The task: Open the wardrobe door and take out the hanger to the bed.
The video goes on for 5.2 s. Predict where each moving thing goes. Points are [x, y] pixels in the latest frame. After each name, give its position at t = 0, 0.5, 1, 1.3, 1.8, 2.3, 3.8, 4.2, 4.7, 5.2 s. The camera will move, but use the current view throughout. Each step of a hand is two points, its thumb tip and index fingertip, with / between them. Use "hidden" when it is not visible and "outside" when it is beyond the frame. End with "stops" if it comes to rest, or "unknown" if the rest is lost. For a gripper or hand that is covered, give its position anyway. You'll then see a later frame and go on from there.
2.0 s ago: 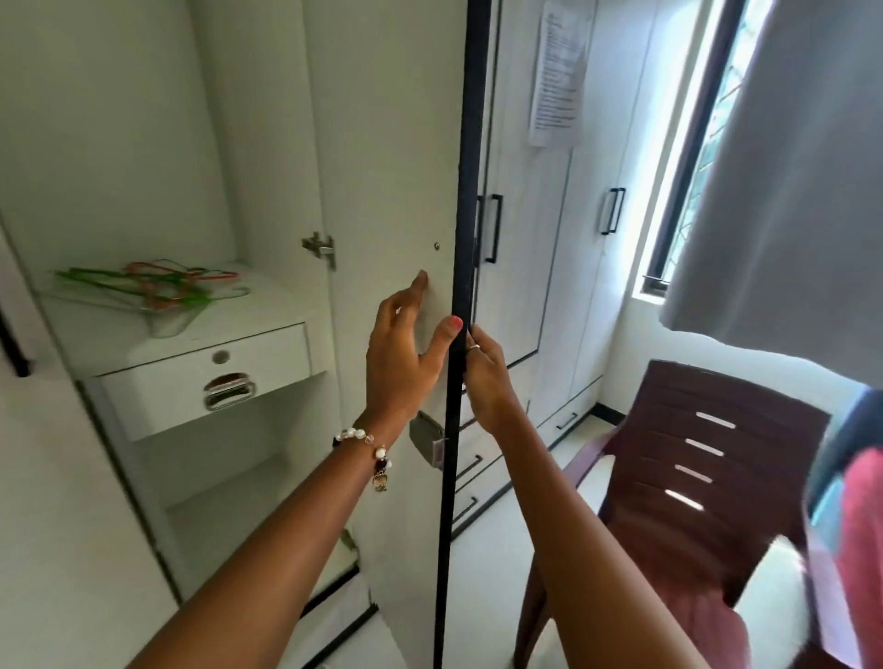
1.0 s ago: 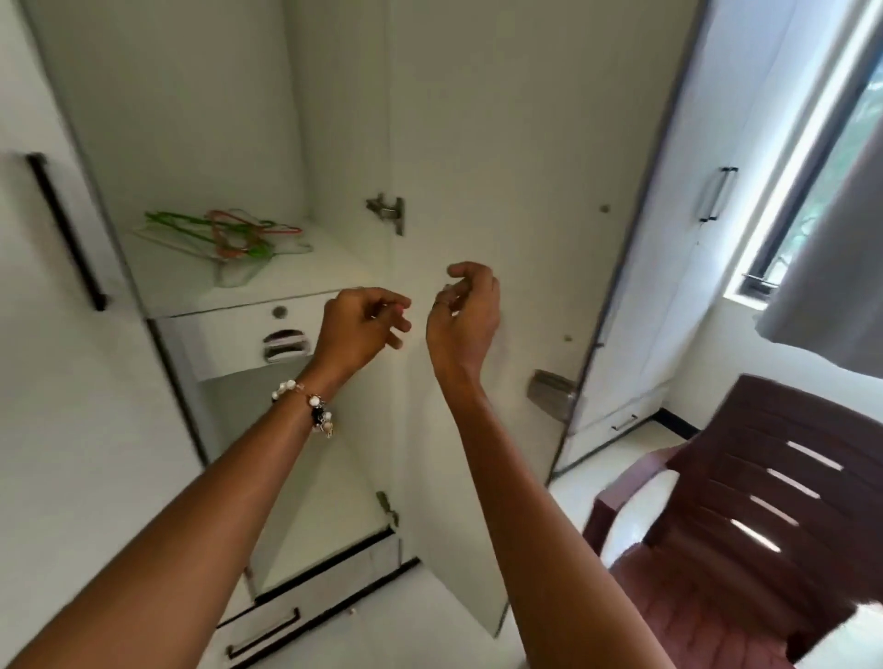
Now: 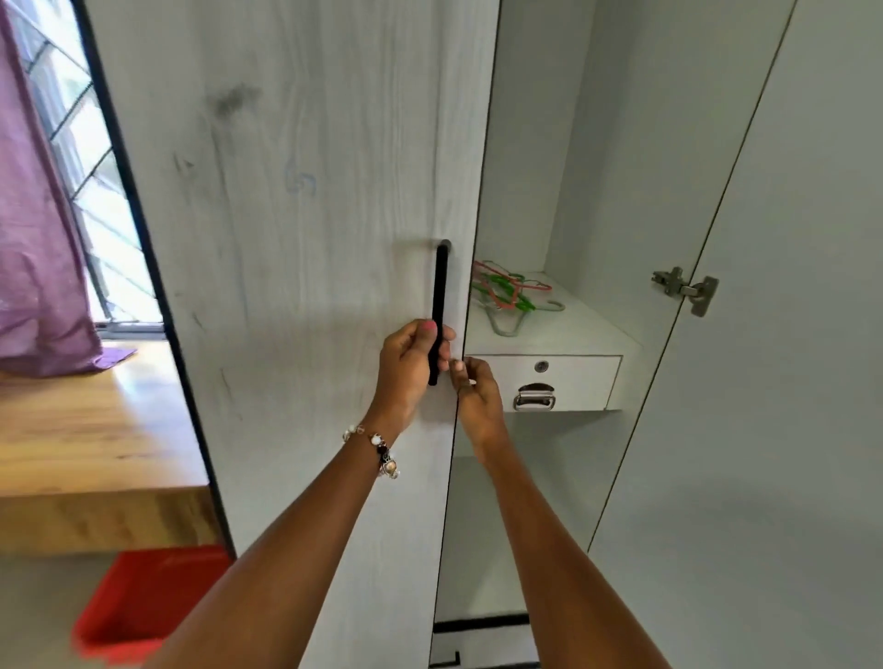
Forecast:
plain wardrobe door with black handle: [317, 317] [244, 404] [122, 386] [118, 373] [65, 351] [65, 351] hidden hidden hidden hidden
bunch of colored hangers: [508, 291] [508, 291] [508, 291] [508, 291] [508, 291] [508, 291] [478, 280] [474, 273] [476, 265] [538, 275]
left hand: [428, 322]/[452, 339] [167, 427]/[194, 505] outside outside [197, 359]/[193, 324] [442, 325]/[449, 313] [472, 286]/[464, 282] [468, 279]/[468, 279] [461, 247]/[461, 250] [525, 235]/[519, 245]
right hand: [456, 362]/[451, 366] [239, 550]/[284, 535] outside outside [303, 494]/[272, 483] [533, 362]/[519, 356] [489, 291]/[503, 283] [493, 286]/[503, 288] [491, 293]/[506, 285] [569, 314]/[575, 320]

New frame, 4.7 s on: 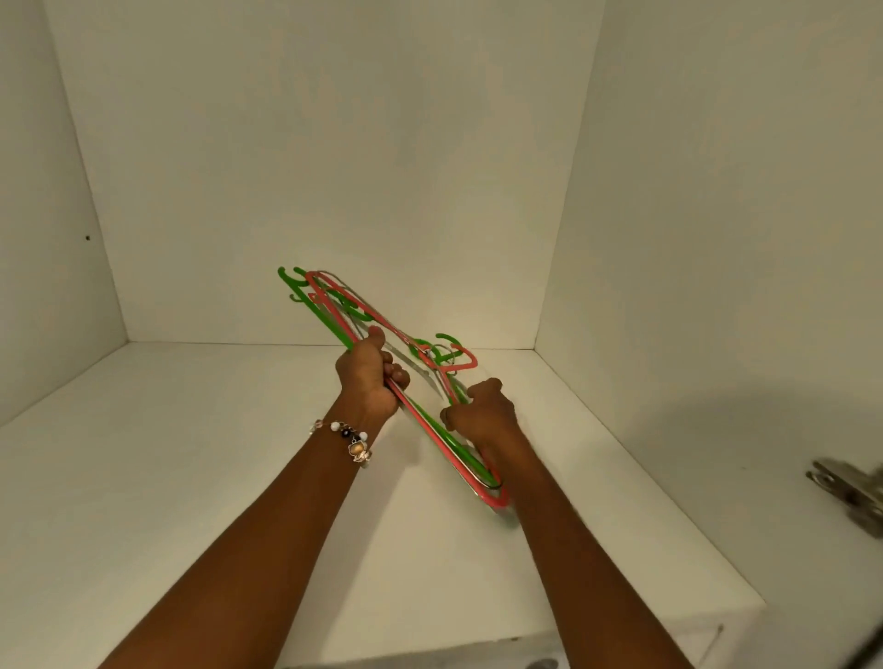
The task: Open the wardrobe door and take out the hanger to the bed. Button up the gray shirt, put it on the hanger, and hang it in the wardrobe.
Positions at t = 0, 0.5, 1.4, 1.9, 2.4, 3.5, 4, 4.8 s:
bunch of colored hangers: [411, 375] [533, 495] hidden hidden hidden hidden hidden hidden
left hand: [387, 333]/[386, 342] [501, 361]/[485, 392] unknown
right hand: [441, 420]/[471, 397] [616, 581]/[632, 594] unknown

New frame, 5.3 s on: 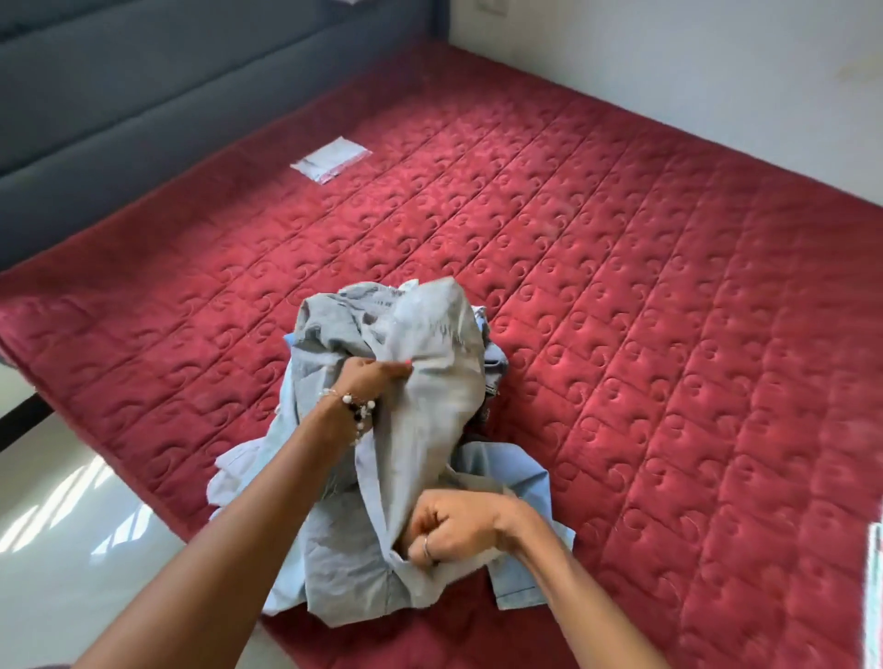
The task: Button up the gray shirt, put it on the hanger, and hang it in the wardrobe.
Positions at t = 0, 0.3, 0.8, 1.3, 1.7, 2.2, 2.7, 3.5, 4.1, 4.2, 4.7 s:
gray button-up shirt: [407, 441] [443, 493] outside hidden hidden hidden hidden hidden hidden hidden outside
left hand: [414, 357]/[408, 368] [475, 469]/[495, 456] outside/[764, 499] unknown
right hand: [425, 550]/[435, 562] [541, 438]/[553, 395] [764, 502]/[745, 503] outside outside unknown

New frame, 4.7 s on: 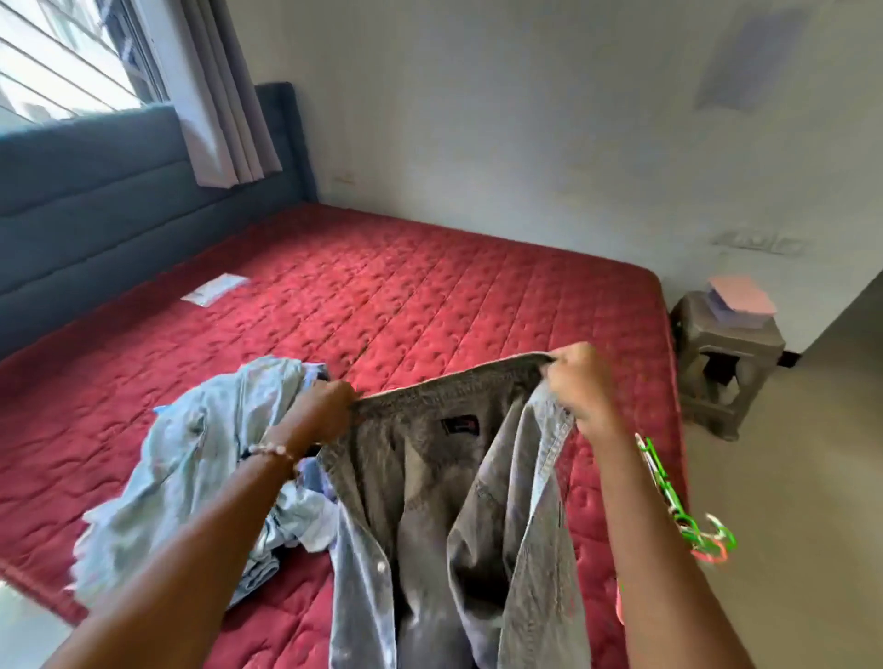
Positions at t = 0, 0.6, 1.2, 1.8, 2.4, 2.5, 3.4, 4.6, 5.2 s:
gray button-up shirt: [455, 531] [442, 492] [455, 494] [455, 501] [457, 506] stops
left hand: [346, 411]/[345, 408] [420, 438]/[417, 417] [392, 589]/[372, 583] [385, 592]/[378, 596] [443, 611]/[438, 616] [433, 601]/[436, 601] [437, 594]/[434, 596] [445, 591]/[444, 593] [439, 596]/[444, 607]
right hand: [545, 373]/[537, 380] [492, 449]/[493, 430] [499, 625]/[524, 614] [526, 597]/[524, 610] [468, 624]/[477, 641] [469, 606]/[473, 618] [455, 609]/[455, 605] [460, 617]/[457, 606] [451, 595]/[451, 603]

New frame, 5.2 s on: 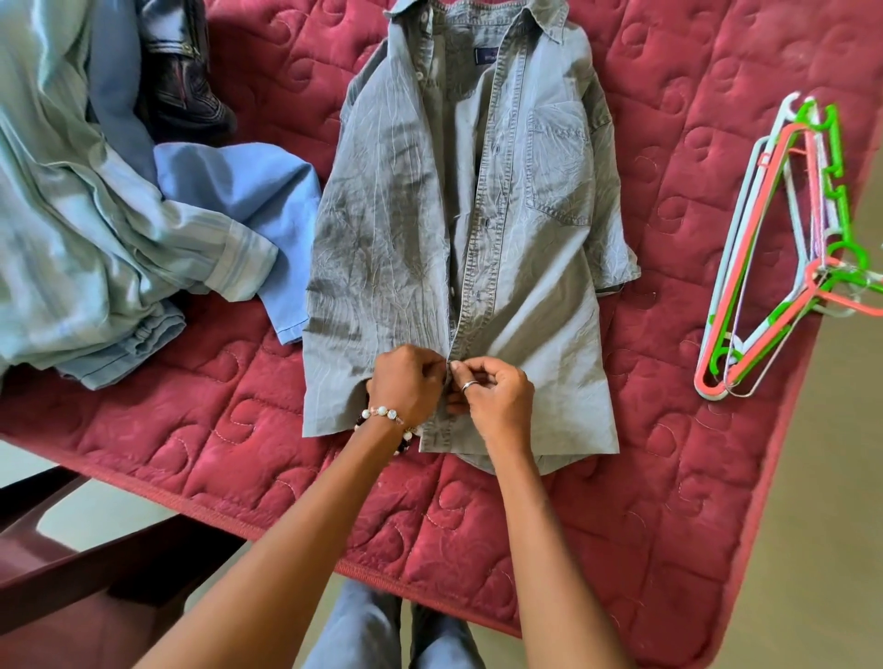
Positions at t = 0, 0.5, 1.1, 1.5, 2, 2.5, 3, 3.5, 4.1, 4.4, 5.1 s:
gray button-up shirt: [465, 241] [464, 241] [464, 239] [465, 239] [463, 246] [465, 246] [449, 341] [446, 339] [446, 343] [445, 345] [446, 325]
left hand: [435, 365]/[441, 377] [450, 353]/[449, 364] [439, 356]/[442, 362] [442, 354]/[440, 377] [345, 438]/[332, 374] [279, 385]/[281, 377] [208, 545]/[197, 502] [297, 506]/[305, 519] [353, 523]/[336, 514] [370, 584]/[356, 640] [418, 403]/[416, 403]
right hand: [453, 363]/[452, 373] [449, 374]/[455, 375] [451, 372]/[454, 366] [461, 365]/[458, 371] [571, 455]/[596, 421] [618, 433]/[629, 420] [657, 575]/[663, 557] [557, 551]/[551, 553] [511, 531]/[528, 516] [468, 615]/outside [456, 416]/[458, 411]

